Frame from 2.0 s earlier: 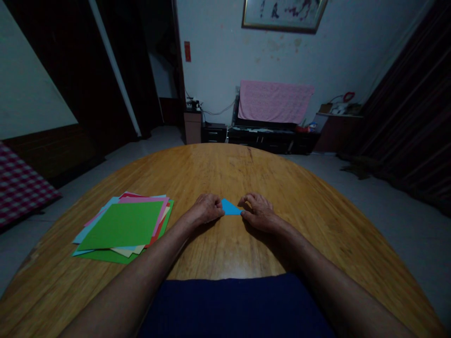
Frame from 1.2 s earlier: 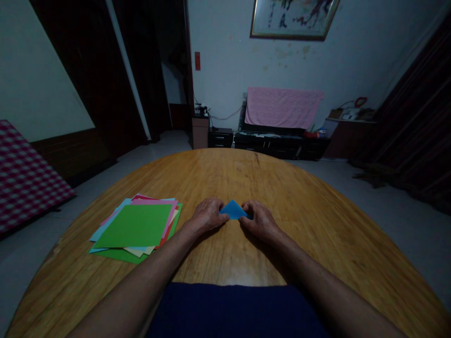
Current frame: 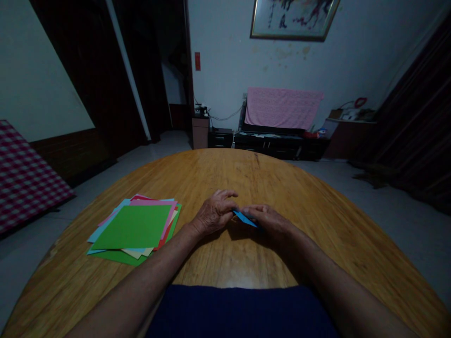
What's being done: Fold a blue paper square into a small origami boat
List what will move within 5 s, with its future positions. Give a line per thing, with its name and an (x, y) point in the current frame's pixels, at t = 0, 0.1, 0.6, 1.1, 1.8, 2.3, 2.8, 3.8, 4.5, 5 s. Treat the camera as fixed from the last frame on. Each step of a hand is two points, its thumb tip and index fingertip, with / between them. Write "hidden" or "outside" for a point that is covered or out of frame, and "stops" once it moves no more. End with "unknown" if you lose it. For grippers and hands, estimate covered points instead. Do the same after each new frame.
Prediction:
folded blue paper: (245, 219) (249, 225) (242, 221) (246, 229) (248, 236) stops
left hand: (230, 210)/(238, 212) (232, 213)/(241, 214) (236, 204)/(236, 208) (238, 208)/(238, 216) (239, 214)/(239, 211) (238, 217)/(239, 214) (239, 217)/(240, 214) (240, 213)/(239, 212) stops

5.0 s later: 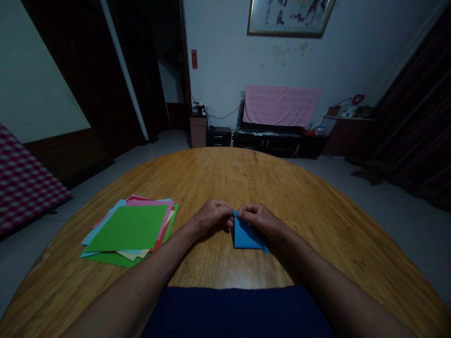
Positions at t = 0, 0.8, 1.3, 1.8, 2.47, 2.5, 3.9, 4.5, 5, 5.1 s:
folded blue paper: (245, 236) (243, 233) (245, 229) (245, 230) (244, 233) (244, 233) (241, 200) (250, 206) (240, 235) (240, 236)
left hand: (236, 212)/(234, 217) (236, 209)/(235, 215) (235, 208)/(238, 211) (238, 209)/(237, 213) (237, 209)/(235, 215) (237, 209)/(235, 216) (225, 196)/(223, 197) (237, 210)/(234, 213) (238, 205)/(235, 208) (239, 209)/(235, 209)
right hand: (237, 214)/(241, 219) (237, 212)/(240, 217) (240, 207)/(244, 213) (238, 208)/(242, 214) (235, 212)/(242, 218) (235, 212)/(241, 218) (255, 193)/(252, 192) (253, 193)/(253, 198) (232, 217)/(233, 221) (232, 219)/(233, 223)

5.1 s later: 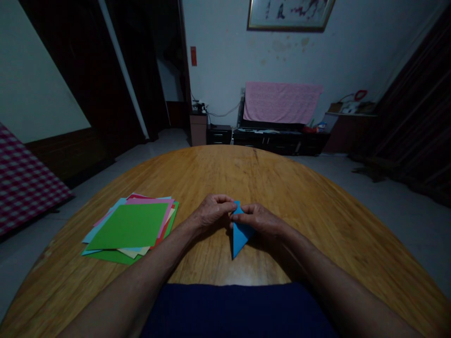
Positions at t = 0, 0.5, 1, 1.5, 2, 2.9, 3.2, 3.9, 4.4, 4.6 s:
folded blue paper: (240, 233) (238, 212) (246, 216) (252, 221) (249, 226) (245, 229) (245, 231) (243, 233) stops
left hand: (239, 206)/(236, 207) (227, 194)/(223, 199) (233, 197)/(230, 200) (236, 202)/(233, 206) (235, 204)/(235, 208) (235, 210)/(239, 206) (233, 211)/(235, 207) stops
right hand: (232, 216)/(233, 220) (246, 193)/(229, 208) (237, 204)/(231, 212) (239, 206)/(237, 212) (239, 206)/(235, 212) (239, 209)/(237, 212) (239, 211)/(240, 214) (237, 208)/(243, 216) stops

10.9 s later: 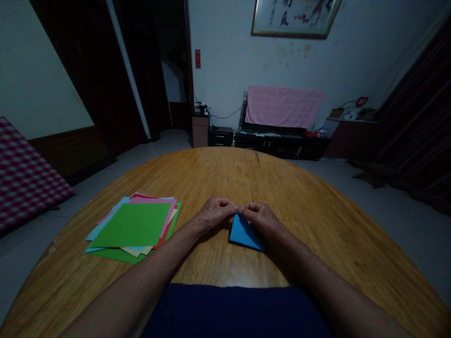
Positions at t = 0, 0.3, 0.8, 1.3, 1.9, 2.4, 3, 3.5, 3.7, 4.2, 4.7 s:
folded blue paper: (242, 234) (242, 231) (241, 230) (240, 228) (240, 228) (240, 229) (236, 239) (235, 237) (233, 238) (230, 221) (238, 222)
left hand: (240, 208)/(235, 213) (237, 212)/(237, 209) (236, 210)/(234, 212) (237, 206)/(232, 213) (236, 207)/(233, 215) (235, 208)/(231, 216) (236, 217)/(232, 220) (237, 215)/(234, 218) (237, 215)/(234, 218) (229, 201)/(227, 204) (232, 199)/(231, 203)
right hand: (239, 211)/(242, 216) (239, 208)/(242, 214) (237, 209)/(239, 211) (238, 208)/(241, 213) (238, 208)/(242, 213) (238, 209)/(241, 214) (237, 212)/(238, 215) (238, 209)/(242, 217) (237, 210)/(243, 218) (236, 208)/(238, 221) (239, 206)/(223, 212)

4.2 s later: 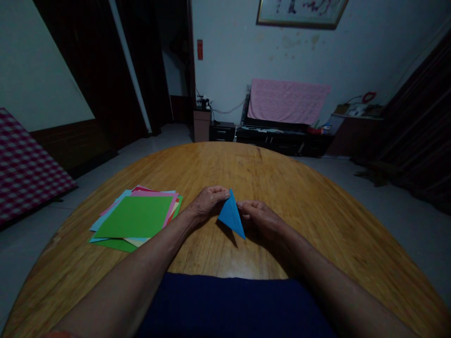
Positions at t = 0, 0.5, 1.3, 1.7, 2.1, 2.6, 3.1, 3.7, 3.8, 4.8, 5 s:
folded blue paper: (232, 215) (239, 216) (239, 213) (239, 211) (236, 209) (235, 201) (239, 202) (241, 203) (241, 205) (239, 212) (238, 214)
left hand: (231, 195)/(228, 198) (235, 193)/(233, 197) (240, 198)/(239, 193) (238, 198)/(239, 192) (234, 200)/(236, 182) (234, 204)/(235, 183) (234, 205)/(239, 188) (233, 206)/(240, 190) (233, 206)/(240, 191) (229, 207)/(234, 204) (228, 211)/(235, 208)
right hand: (238, 202)/(240, 215) (241, 200)/(225, 206) (237, 204)/(231, 201) (237, 203)/(232, 201) (234, 208)/(232, 196) (234, 210)/(236, 190) (241, 210)/(233, 189) (244, 207)/(235, 196) (243, 207)/(234, 197) (245, 210)/(238, 204) (247, 214)/(239, 209)

